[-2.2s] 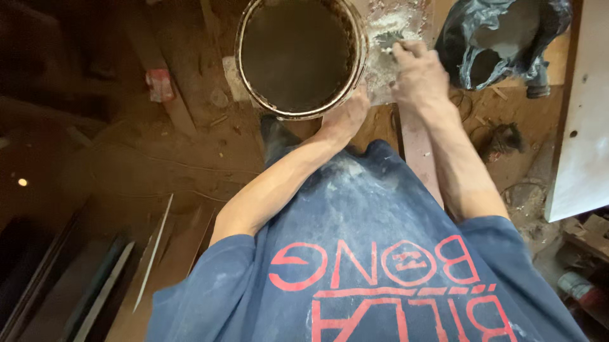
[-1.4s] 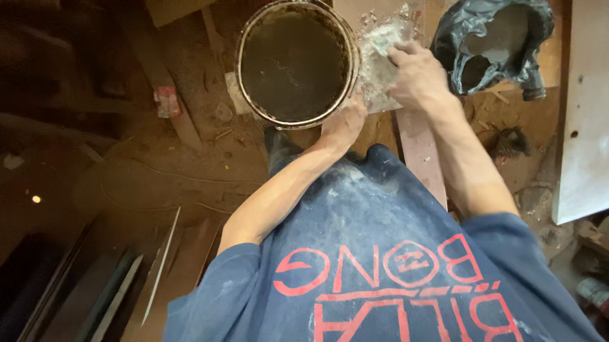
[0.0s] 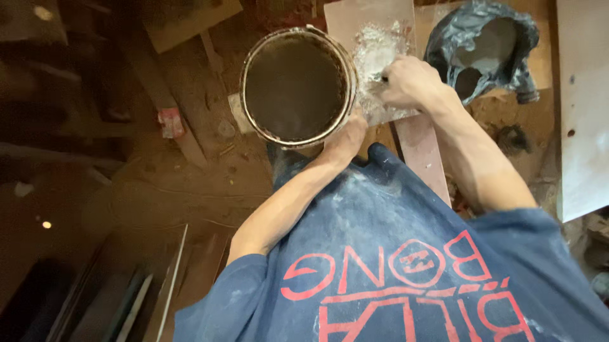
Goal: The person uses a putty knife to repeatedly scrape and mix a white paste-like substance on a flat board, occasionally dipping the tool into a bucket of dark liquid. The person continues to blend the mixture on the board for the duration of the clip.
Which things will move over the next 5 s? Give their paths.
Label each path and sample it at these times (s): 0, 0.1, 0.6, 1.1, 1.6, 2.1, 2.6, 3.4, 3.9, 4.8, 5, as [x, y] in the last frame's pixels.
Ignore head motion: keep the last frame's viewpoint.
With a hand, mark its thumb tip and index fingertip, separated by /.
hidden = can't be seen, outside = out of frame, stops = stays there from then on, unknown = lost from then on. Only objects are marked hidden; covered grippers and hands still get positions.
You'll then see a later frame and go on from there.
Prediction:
putty knife with dark handle: [383, 79] [389, 60] [412, 74] [396, 97] [408, 95] [301, 78] [412, 85] [389, 89] [387, 70] [382, 56] [380, 75]
left hand: [345, 118]/[342, 105] [342, 117]/[341, 106] [351, 118]/[350, 100] [350, 117]/[352, 99] [352, 113]/[351, 98] [357, 108]/[355, 107] [354, 120]/[355, 101] [354, 121]/[356, 97] [341, 115]/[343, 102] [353, 121]/[345, 123] [353, 121]/[350, 119]
right hand: [386, 89]/[389, 79] [386, 85]/[387, 67] [414, 94]/[407, 78] [400, 107]/[392, 97] [404, 99]/[398, 81] [318, 88]/[311, 87] [412, 94]/[411, 76] [399, 111]/[401, 101] [402, 98]/[405, 79] [393, 66]/[401, 55] [390, 95]/[392, 82]

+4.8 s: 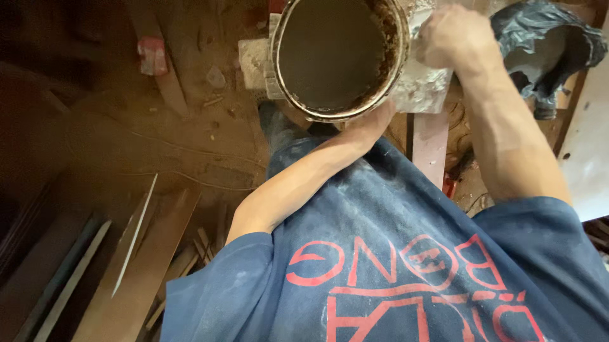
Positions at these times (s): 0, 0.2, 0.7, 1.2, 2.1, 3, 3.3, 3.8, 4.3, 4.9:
putty knife with dark handle: [422, 34] [414, 56] [411, 39] [433, 43] [422, 33] [434, 76] [412, 83] [423, 58] [410, 70] [423, 79]
left hand: [369, 100]/[360, 100] [370, 101]/[366, 97] [369, 99]/[365, 94] [368, 96]/[374, 71] [362, 93]/[381, 70] [369, 92]/[372, 72] [370, 90]/[372, 76] [365, 93]/[372, 73] [376, 92]/[376, 75] [380, 93]/[382, 76]
right hand: [431, 49]/[442, 39] [419, 80]/[424, 67] [421, 63]/[422, 58] [428, 65]/[443, 54] [426, 56]/[432, 44] [455, 106]/[431, 83] [419, 102]/[413, 99] [423, 94]/[424, 57] [404, 88]/[408, 77] [418, 98]/[423, 89]

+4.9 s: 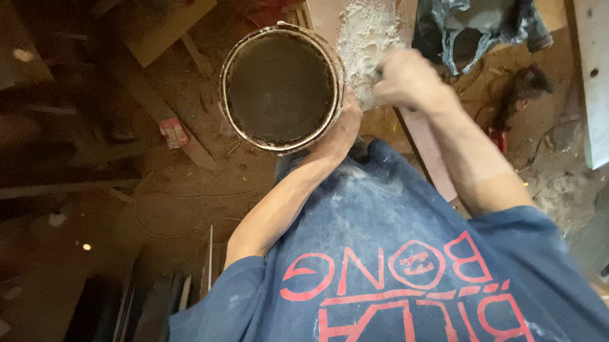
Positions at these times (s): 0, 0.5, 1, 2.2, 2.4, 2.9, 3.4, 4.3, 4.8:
putty knife with dark handle: [380, 69] [399, 82] [378, 72] [379, 60] [367, 72] [365, 74] [358, 75] [335, 68] [282, 68]
left hand: [343, 100]/[338, 84] [343, 104]/[340, 93] [348, 109]/[350, 107] [331, 116]/[327, 114] [336, 111]/[331, 110] [335, 110]/[329, 103] [332, 109]/[329, 103] [338, 100]/[331, 81] [337, 103]/[335, 80]
right hand: [382, 89]/[384, 77] [397, 72]/[396, 66] [376, 101]/[373, 78] [390, 83]/[376, 63] [381, 87]/[373, 81] [379, 105]/[367, 82] [357, 87]/[362, 78] [354, 87]/[336, 63] [298, 73]/[282, 60]

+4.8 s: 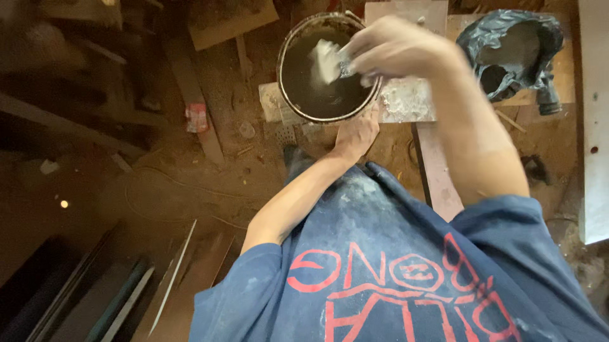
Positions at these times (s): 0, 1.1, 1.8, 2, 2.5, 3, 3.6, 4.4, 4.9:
putty knife with dark handle: [344, 63] [410, 81] [399, 70] [396, 90] [397, 42] [437, 61] [426, 87] [405, 106] [402, 99]
left hand: [370, 118]/[375, 96] [370, 123]/[374, 104] [372, 121]/[375, 100] [373, 116]/[373, 96] [366, 117]/[367, 103] [371, 106]/[373, 89] [380, 116]/[381, 95] [372, 123]/[376, 107] [374, 124]/[377, 109]
right hand: [359, 68]/[346, 57] [417, 102]/[416, 85] [413, 84]/[414, 79] [408, 103]/[411, 100] [411, 61]/[414, 64] [434, 79]/[435, 75] [434, 102]/[426, 91] [414, 117]/[415, 117] [406, 97]/[412, 99]

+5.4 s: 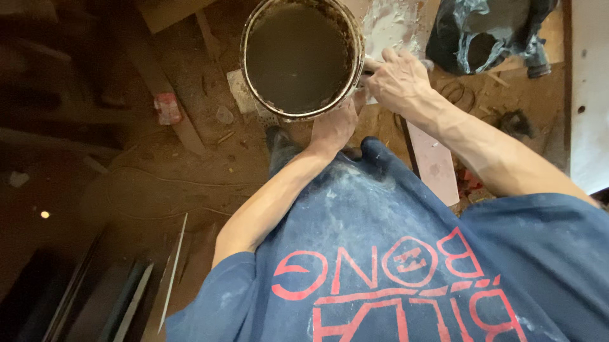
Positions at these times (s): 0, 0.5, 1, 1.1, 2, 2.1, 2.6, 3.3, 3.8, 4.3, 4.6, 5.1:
putty knife with dark handle: [373, 70] [401, 64] [395, 80] [385, 72] [382, 77] [381, 75] [376, 42] [393, 72] [386, 94] [383, 97] [377, 107] [374, 111]
left hand: [353, 101]/[347, 87] [346, 109]/[346, 88] [344, 108]/[348, 91] [343, 109]/[348, 92] [353, 107]/[354, 91] [353, 101]/[353, 88] [355, 106]/[352, 84] [349, 100]/[348, 76] [353, 103]/[357, 82] [343, 107]/[350, 84] [343, 104]/[350, 82] [341, 102]/[345, 80]
right hand: [380, 89]/[365, 82] [422, 79]/[404, 61] [392, 108]/[391, 92] [389, 103]/[386, 86] [382, 82]/[396, 81] [388, 85]/[399, 83] [385, 52]/[391, 54] [399, 79]/[401, 74] [379, 114]/[393, 93] [371, 120]/[379, 106] [367, 124]/[376, 112] [366, 132]/[373, 117]

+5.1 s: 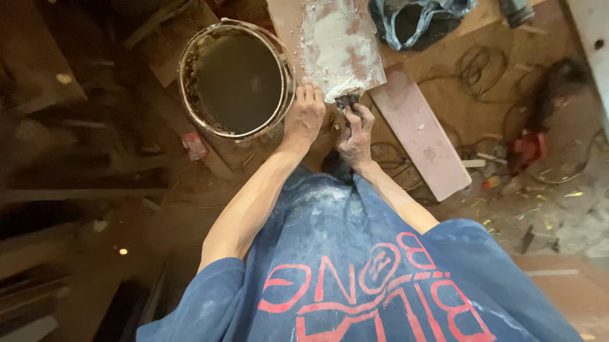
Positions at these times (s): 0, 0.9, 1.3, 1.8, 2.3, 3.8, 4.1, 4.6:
putty knife with dark handle: [348, 103] [359, 114] [338, 107] [358, 95] [345, 93] [351, 103] [366, 118] [346, 107]
right hand: [347, 125]/[348, 109] [358, 134]/[362, 116] [347, 126]/[337, 103] [374, 119]/[355, 94] [363, 104]/[352, 96] [350, 126]/[347, 101] [366, 132]/[367, 117] [349, 104]/[347, 106]

